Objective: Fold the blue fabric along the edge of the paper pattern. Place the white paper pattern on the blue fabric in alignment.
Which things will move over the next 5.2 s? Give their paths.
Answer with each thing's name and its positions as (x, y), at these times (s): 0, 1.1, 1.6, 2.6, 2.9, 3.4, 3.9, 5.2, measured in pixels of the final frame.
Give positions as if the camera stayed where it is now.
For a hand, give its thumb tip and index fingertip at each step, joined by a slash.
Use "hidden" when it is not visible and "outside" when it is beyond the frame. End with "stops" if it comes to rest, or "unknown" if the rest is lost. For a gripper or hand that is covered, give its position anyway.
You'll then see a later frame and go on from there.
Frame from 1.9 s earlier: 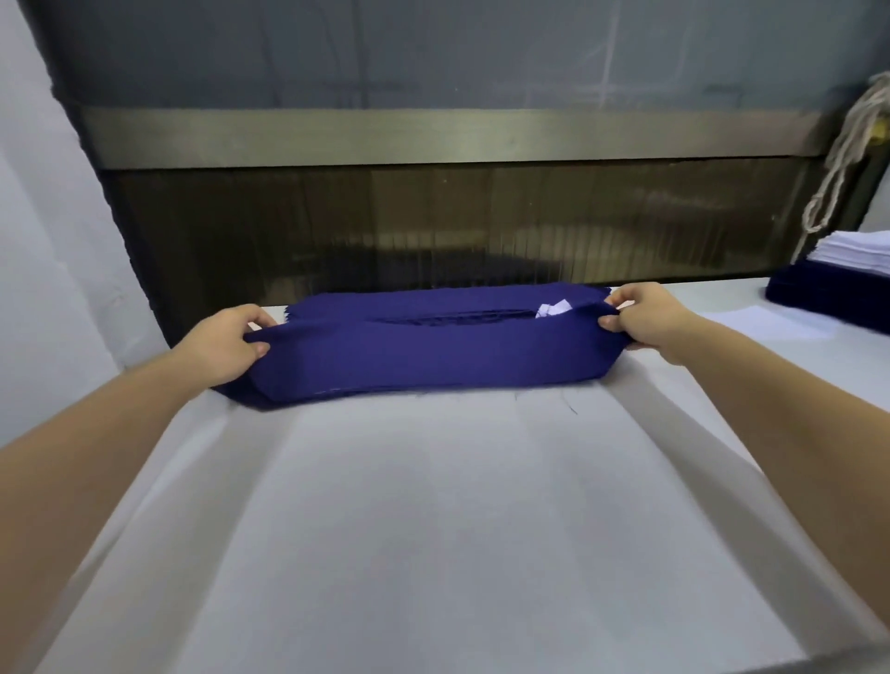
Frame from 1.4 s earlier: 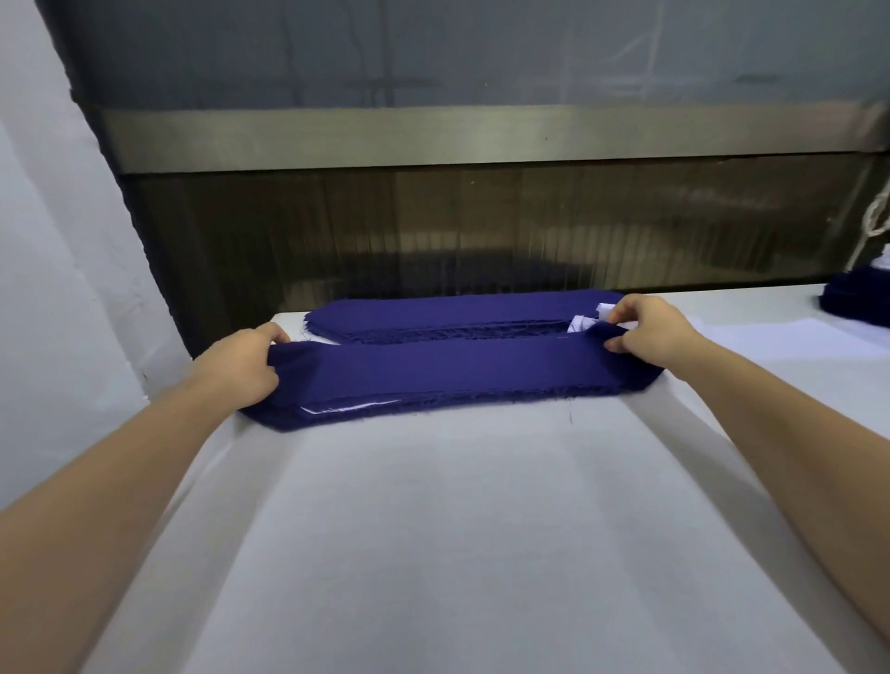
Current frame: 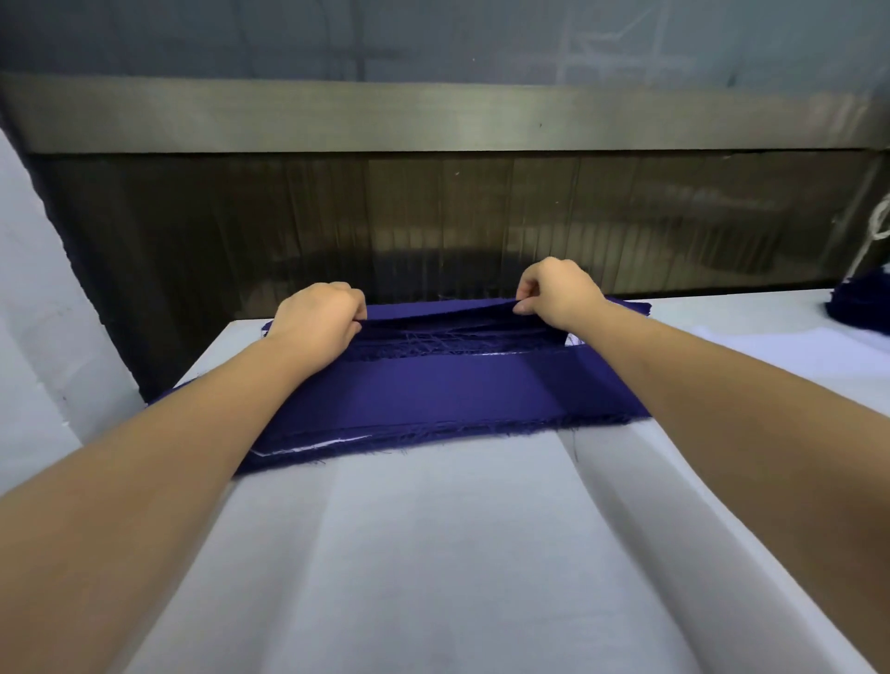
blue fabric strip: (445, 310) (469, 362) (466, 441) (485, 461) stops
white paper pattern strip: hidden (816, 368) (816, 368) (807, 357) (802, 356) (810, 355) (744, 367) (518, 389)
left hand: (356, 317)/(358, 313) (340, 385)/(355, 381) (328, 521)/(383, 502) (441, 408)/(449, 401) (467, 387)/(472, 379) (469, 390)/(475, 380) (572, 363)/(529, 293) (317, 370)/(346, 362)
right hand: (518, 308)/(520, 305) (677, 349)/(644, 349) (758, 446)/(700, 454) (701, 345)/(668, 333) (702, 339)/(675, 335) (694, 318)/(726, 343) (584, 310)/(587, 329) (735, 350)/(702, 348)

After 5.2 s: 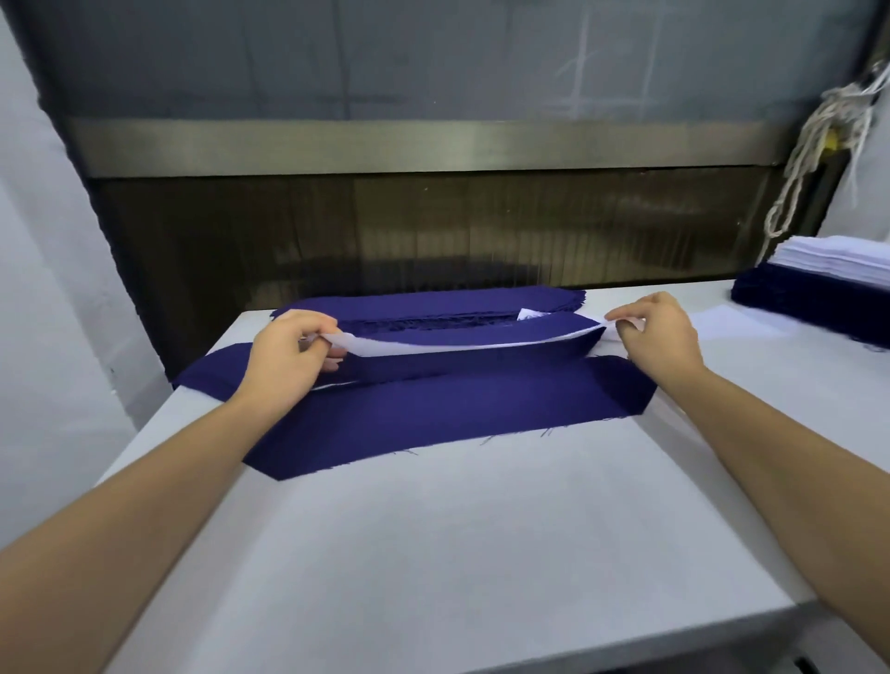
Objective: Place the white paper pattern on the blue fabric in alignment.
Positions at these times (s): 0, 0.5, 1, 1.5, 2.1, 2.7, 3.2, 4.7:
white paper pattern strip: (466, 346) (455, 394) (460, 392) (460, 408) (454, 407) (455, 405) (454, 405) (470, 418)
white paper pattern strip: (716, 322) (716, 322) (716, 322) (716, 322) (716, 322) (716, 322) (716, 322) (678, 324)
left hand: (317, 334)/(339, 328) (278, 400)/(312, 413) (297, 405)/(315, 391) (291, 404)/(311, 400) (264, 416)/(294, 417) (263, 421)/(295, 425) (275, 410)/(299, 413) (428, 352)/(449, 350)
right hand: (629, 317)/(609, 317) (636, 374)/(601, 371) (622, 370)/(608, 362) (624, 380)/(606, 370) (634, 382)/(610, 370) (647, 376)/(610, 372) (634, 362)/(618, 371) (613, 313)/(594, 293)

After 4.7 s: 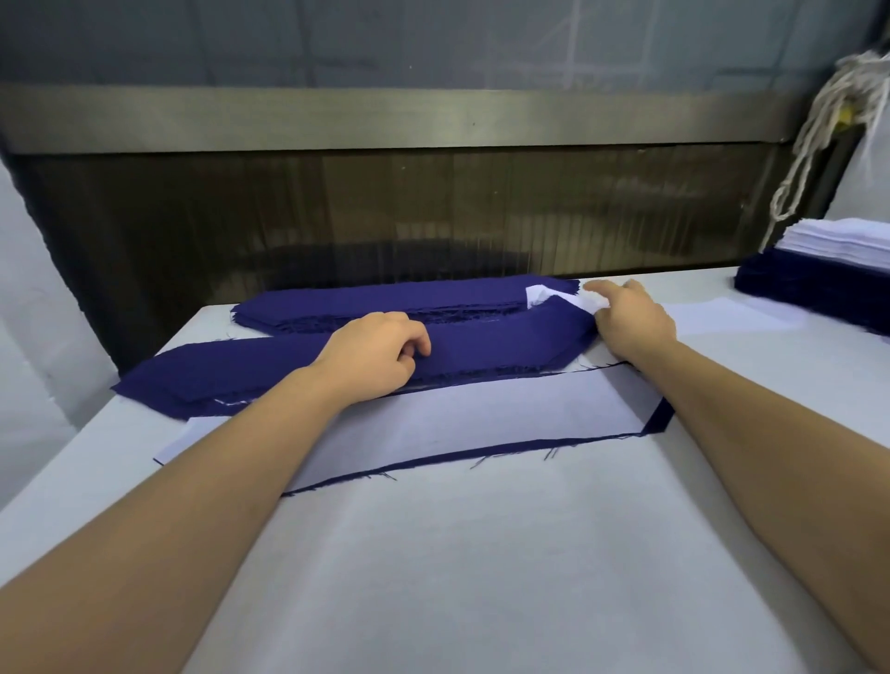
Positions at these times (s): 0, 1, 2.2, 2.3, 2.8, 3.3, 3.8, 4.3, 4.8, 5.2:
white paper pattern strip: (681, 317) (670, 319) (589, 320) (587, 319) (587, 324) (591, 323) (593, 329) (528, 335) (454, 353) (448, 356)
white paper pattern strip: hidden hidden hidden hidden hidden hidden hidden (609, 326) (699, 324) (700, 326)
left hand: (404, 351)/(428, 349) (419, 341)/(443, 340) (462, 280)/(471, 288) (460, 275)/(462, 290) (465, 303)/(474, 291) (455, 313)/(477, 295) (461, 308)/(476, 297) (382, 304)/(393, 288) (283, 334)/(294, 316) (272, 352)/(286, 331)
right hand: (609, 305)/(589, 283) (554, 306)/(552, 314) (638, 302)/(619, 291) (646, 307)/(632, 298) (649, 288)/(646, 267) (669, 296)/(662, 278) (693, 311)/(688, 287) (687, 287)/(678, 268) (617, 329)/(620, 323) (631, 342)/(626, 343)

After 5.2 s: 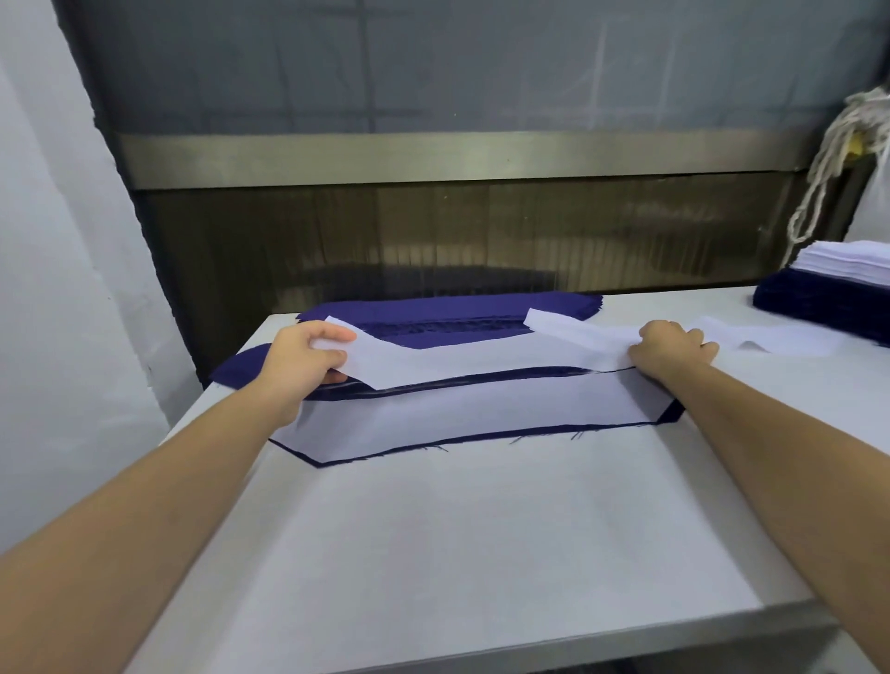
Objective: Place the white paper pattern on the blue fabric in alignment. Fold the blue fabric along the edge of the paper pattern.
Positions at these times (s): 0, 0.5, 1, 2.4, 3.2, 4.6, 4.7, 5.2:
white paper pattern strip: (487, 356) (484, 357) (480, 358) (472, 396) (473, 406) stops
white paper pattern strip: (709, 333) (729, 340) (720, 340) stops
left hand: (339, 350)/(351, 333) (337, 354)/(350, 340) (338, 356)/(350, 341) (306, 403)/(317, 395) (310, 418)/(321, 410) (305, 418)/(321, 410) (304, 420)/(320, 412) (305, 425)/(311, 414)
right hand: (650, 350)/(646, 352) (656, 344)/(662, 348) (643, 340)/(623, 316) (656, 334)/(649, 339) (657, 355)/(652, 358) (655, 374)/(645, 359) (656, 377)/(645, 359) (652, 372)/(628, 364)

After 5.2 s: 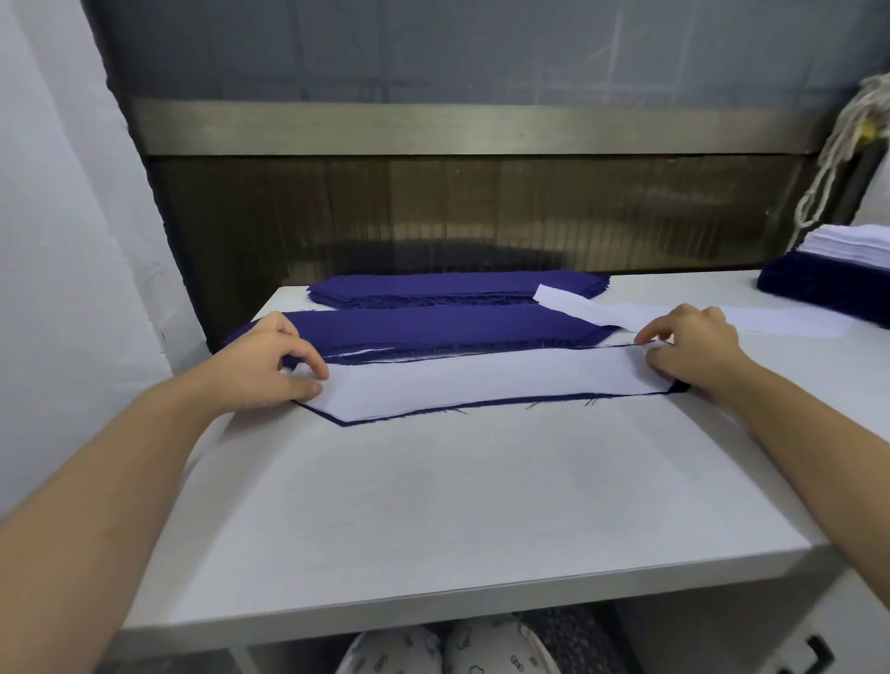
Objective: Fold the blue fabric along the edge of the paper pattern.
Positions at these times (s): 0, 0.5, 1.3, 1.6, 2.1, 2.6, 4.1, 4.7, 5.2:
blue fabric strip: (458, 283) (458, 283) (453, 280) (453, 280) (457, 279) (457, 276) (483, 313) (489, 361) (489, 362)
left hand: (321, 389)/(328, 378) (349, 305)/(347, 304) (399, 285)/(402, 288) (399, 284)/(397, 290) (423, 289)/(418, 287) (410, 283)/(412, 280) (358, 313)/(361, 308) (364, 355)/(364, 365) (338, 358)/(333, 321)
right hand: (659, 347)/(634, 339) (568, 289)/(554, 281) (506, 281)/(504, 287) (504, 285)/(502, 287) (518, 273)/(510, 273) (513, 266)/(506, 265) (605, 308)/(610, 306) (643, 326)/(638, 332) (651, 343)/(636, 336)

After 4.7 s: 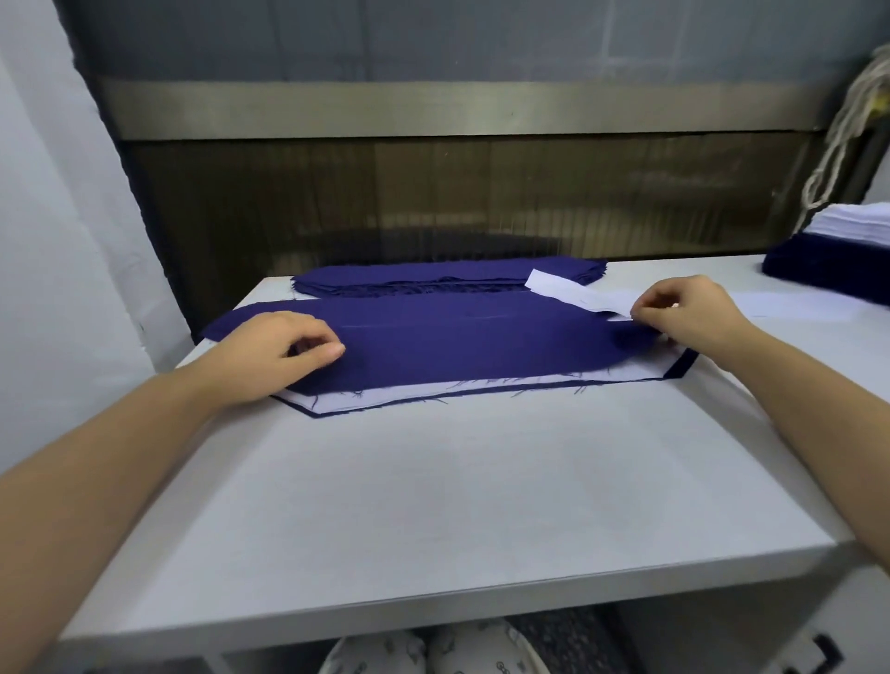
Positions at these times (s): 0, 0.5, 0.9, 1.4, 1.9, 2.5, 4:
blue fabric strip: (473, 349) (475, 350) (475, 338) (482, 362) (483, 365) (482, 365) (431, 322)
left hand: (340, 344)/(342, 355) (317, 349)/(313, 310) (292, 305)/(298, 303) (299, 344)/(300, 346) (308, 360)/(299, 356) (308, 365)/(305, 351) (244, 304)/(248, 289)
right hand: (639, 311)/(634, 318) (648, 330)/(632, 322) (670, 317)/(642, 314) (685, 330)/(646, 331) (679, 322)/(650, 324) (646, 341)/(658, 335) (565, 297)/(564, 279)

